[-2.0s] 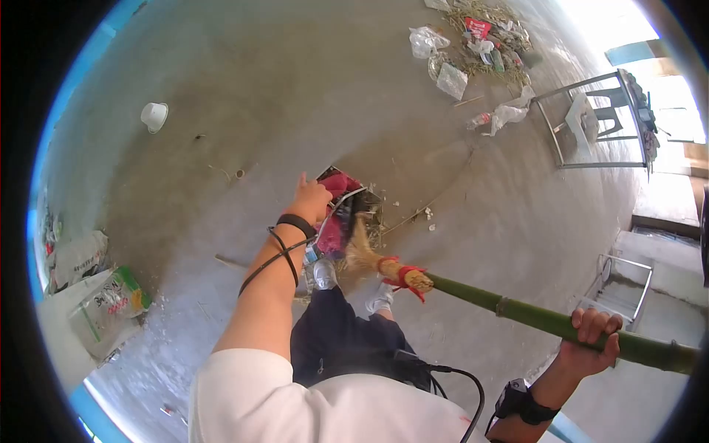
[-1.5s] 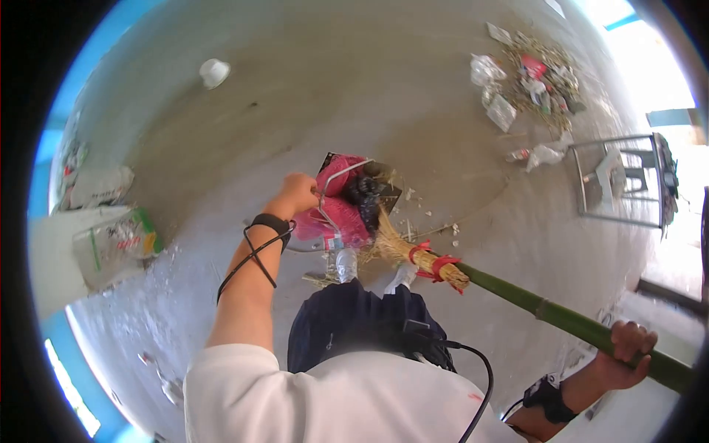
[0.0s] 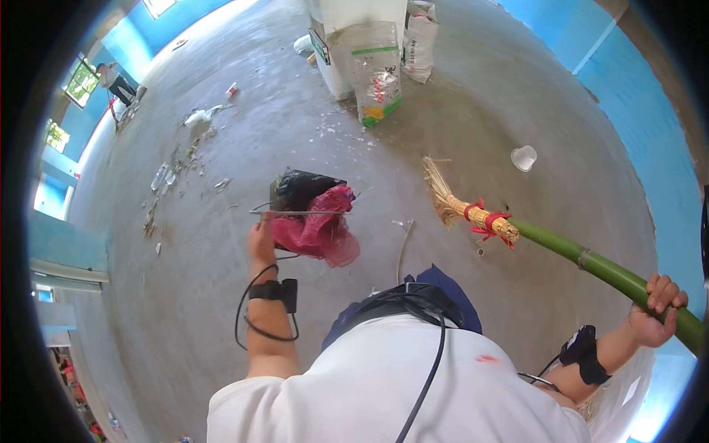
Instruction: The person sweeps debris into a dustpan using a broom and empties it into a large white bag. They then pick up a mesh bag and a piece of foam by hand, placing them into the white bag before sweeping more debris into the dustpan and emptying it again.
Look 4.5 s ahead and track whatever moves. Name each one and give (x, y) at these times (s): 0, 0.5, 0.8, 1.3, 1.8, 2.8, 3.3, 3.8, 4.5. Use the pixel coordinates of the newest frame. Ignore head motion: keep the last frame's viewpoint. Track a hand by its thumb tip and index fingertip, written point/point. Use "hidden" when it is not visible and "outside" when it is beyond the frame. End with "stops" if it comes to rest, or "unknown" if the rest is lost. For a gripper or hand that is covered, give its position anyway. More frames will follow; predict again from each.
straw broom with green bamboo handle: (559, 247) (585, 68) (525, 20) outside outside outside outside outside outside
metal dustpan with long wire handle: (290, 213) (376, 68) (395, 12) outside outside outside outside outside outside
red mesh bag: (319, 230) (404, 82) (416, 24) outside outside outside outside outside outside
black plastic bag: (299, 189) (381, 56) (397, 6) outside outside outside outside outside outside
dark gray foam sheet: hidden (400, 52) (413, 7) outside outside outside outside outside outside
large white sack with green print: (374, 78) (374, 78) (374, 78) (374, 78) outside outside outside outside outside
left hand: (265, 212)/(272, 225) (313, 43)/(317, 63) outside outside outside outside outside outside outside
right hand: (675, 313)/(677, 305) (597, 58)/(598, 57) (517, 12)/(517, 12) outside outside outside outside outside outside

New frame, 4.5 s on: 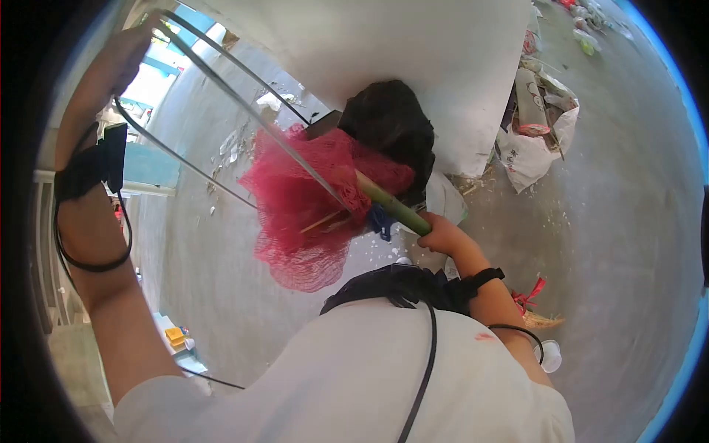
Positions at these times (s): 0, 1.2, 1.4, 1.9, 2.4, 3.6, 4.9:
straw broom with green bamboo handle: (424, 228) (481, 215) (498, 205) (510, 209) (571, 370) (296, 277) (587, 234)
metal dustpan with long wire handle: (316, 177) (394, 187) (399, 189) (426, 182) (263, 289) (177, 266) (221, 204)
red mesh bag: (314, 205) (445, 198) (458, 192) (478, 181) (494, 230) (190, 263) (277, 186)
black plastic bag: (391, 127) (505, 137) (520, 134) (526, 129) hidden hidden (401, 118)
dark gray foam sheet: (325, 124) (475, 204) (495, 217) (505, 208) (287, 297) (182, 271) (230, 211)
large white sack with green print: (445, 199) (486, 202) (472, 220) (471, 215) hidden hidden hidden
left hand: (137, 16)/(138, 43) outside outside outside (169, 37)/(128, 101) (140, 202)/(149, 182) (194, 96)/(181, 114)
right hand: (421, 244)/(419, 224) (483, 228)/(487, 198) (499, 218)/(503, 191) (509, 222)/(505, 204) (642, 341)/(649, 319) (296, 300)/(306, 297) (668, 197)/(684, 197)

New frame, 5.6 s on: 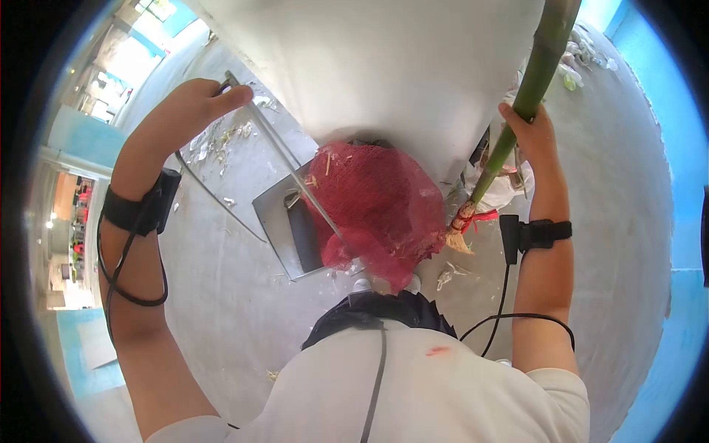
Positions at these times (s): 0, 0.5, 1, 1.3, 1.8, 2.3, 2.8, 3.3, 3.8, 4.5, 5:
straw broom with green bamboo handle: (501, 153) (522, 155) (506, 164) (489, 198) (491, 188) (428, 210) (413, 202) (455, 187) (533, 157) (518, 155) (498, 165)
metal dustpan with long wire handle: (288, 227) (294, 213) (304, 218) (347, 237) (399, 230) (374, 215) (363, 185) (380, 162) (371, 165) (352, 173) (361, 167)
red mesh bag: (374, 210) (371, 199) (374, 205) (416, 222) (455, 210) (423, 204) (404, 182) (431, 161) (436, 163) (409, 165) (379, 216)
dark gray foam sheet: (306, 237) (309, 221) (316, 224) (359, 243) (411, 237) (384, 220) (374, 190) (394, 173) (386, 180) (365, 181) (370, 173)
large white sack with green print: hidden hidden hidden hidden hidden (442, 270) (412, 195) (423, 202) stops
left hand: (248, 90)/(206, 115) (254, 91)/(217, 113) (286, 120)/(244, 137) (326, 148)/(276, 161) (345, 122)/(287, 145) (339, 130)/(289, 149) (271, 134)/(239, 137) (302, 96)/(259, 119) (287, 91)/(242, 112) (272, 104)/(238, 124) (279, 101)/(239, 128)
right hand: (505, 111)/(515, 109) (544, 128)/(569, 119) (522, 138)/(528, 133) (477, 181)/(485, 172) (480, 195)/(494, 176) (431, 218)/(439, 199) (416, 209)/(418, 203) (452, 199)/(457, 192) (514, 171)/(516, 169) (506, 169)/(523, 168) (422, 224)/(426, 214)

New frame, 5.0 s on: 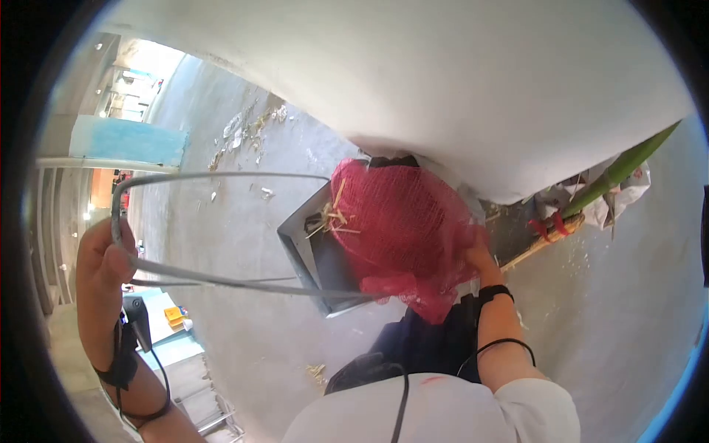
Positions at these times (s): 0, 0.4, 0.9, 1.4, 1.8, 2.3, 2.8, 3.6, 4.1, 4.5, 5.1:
metal dustpan with long wire handle: (316, 255) (255, 274) (238, 285) (242, 247) (256, 247) (267, 219) (232, 270) (247, 286) (154, 431) (192, 409) (248, 278)
red mesh bag: (401, 235) (352, 252) (354, 235) (367, 228) (390, 222) (402, 206) (361, 239) (366, 240) (340, 276) (359, 250) (396, 200)
dark gray foam sheet: (333, 264) (315, 258) (310, 290) (302, 281) (332, 262) (346, 248) (323, 270) (330, 273) (321, 309) (345, 314) (365, 272)
left hand: (111, 254)/(121, 261) (137, 287)/(141, 267) (126, 270)/(140, 264) (137, 292)/(137, 275) (162, 323)/(121, 293) (154, 287)/(134, 277) (144, 309)/(148, 298) (162, 336)/(149, 335) (124, 414)/(117, 410) outside/(132, 425) (160, 379)/(136, 345)
right hand: (455, 249)/(463, 232) (349, 238)/(345, 215) (401, 219)/(402, 204) (354, 255)/(332, 238) (408, 223)/(410, 218) (419, 211)/(421, 204) (422, 237)/(425, 211) (421, 246)/(414, 215) (384, 326)/(381, 300) (355, 303)/(334, 273) (417, 212)/(418, 205)

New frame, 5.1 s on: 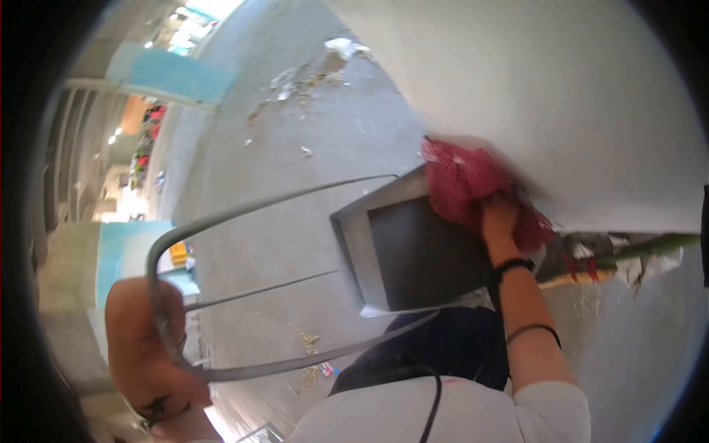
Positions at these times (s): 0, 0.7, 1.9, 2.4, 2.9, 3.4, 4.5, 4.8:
metal dustpan with long wire handle: (363, 249) (366, 238) (345, 229) (348, 246) (357, 266) (355, 279) (352, 239) (372, 243)
red mesh bag: (479, 190) (468, 206) (456, 191) stops
dark gray foam sheet: (427, 255) (422, 256) (388, 254) (414, 237) (414, 237) (414, 237) (466, 212) (480, 222)
large white sack with green print: (521, 234) (521, 234) (504, 248) (490, 262) (488, 256) (475, 248) stops
left hand: (212, 385)/(163, 319) (237, 321)/(225, 266) (164, 290)/(172, 262) (137, 321)/(144, 300) (139, 344)/(145, 351) (162, 346)/(166, 347) (291, 259)/(285, 262) (312, 257)/(308, 259)
right hand: (489, 207)/(490, 200) (482, 252)/(512, 219) (493, 258)/(492, 266) (512, 272)/(515, 278) (544, 291)/(547, 288) (496, 297)/(516, 248) (492, 243)/(501, 235) (502, 254)/(510, 245)

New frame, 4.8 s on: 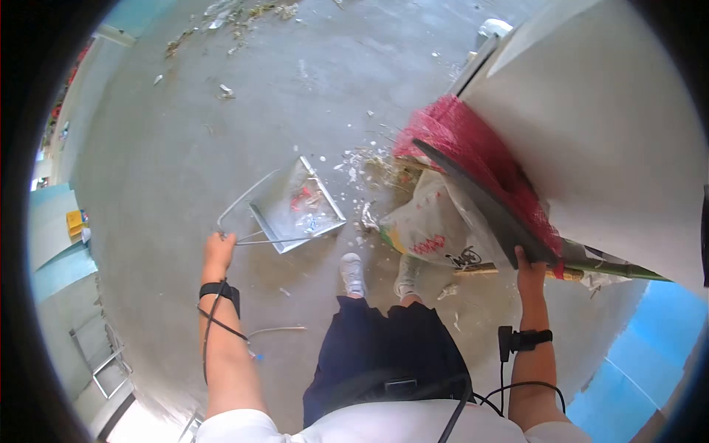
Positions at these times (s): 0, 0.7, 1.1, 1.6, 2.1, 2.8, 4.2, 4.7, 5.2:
red mesh bag: (482, 161) (482, 161) (482, 161) (482, 161) (482, 161) (451, 187) (487, 227) (494, 243) (459, 223)
dark gray foam sheet: (487, 205) (512, 182) (538, 160) (488, 189) (501, 293) (448, 248) hidden hidden hidden
large white sack with green print: (438, 225) (425, 213) (452, 229) (447, 275) (447, 273) (435, 265) (467, 260) (459, 274) (444, 256)
left hand: (232, 236)/(225, 239) (480, 216)/(450, 195) (471, 204)/(469, 190) (441, 282)/(432, 278) (439, 288)/(425, 276) (429, 279)/(423, 268) (476, 276)/(477, 246) (449, 292)/(441, 281) (407, 225)/(395, 208)
right hand: (519, 250)/(525, 240) (544, 232)/(549, 223) (574, 232)/(577, 221) (520, 274)/(535, 243) (582, 378)/(576, 360) (495, 288)/(490, 269) (509, 276)/(504, 272) (534, 301)/(526, 283) (535, 277)/(538, 274)

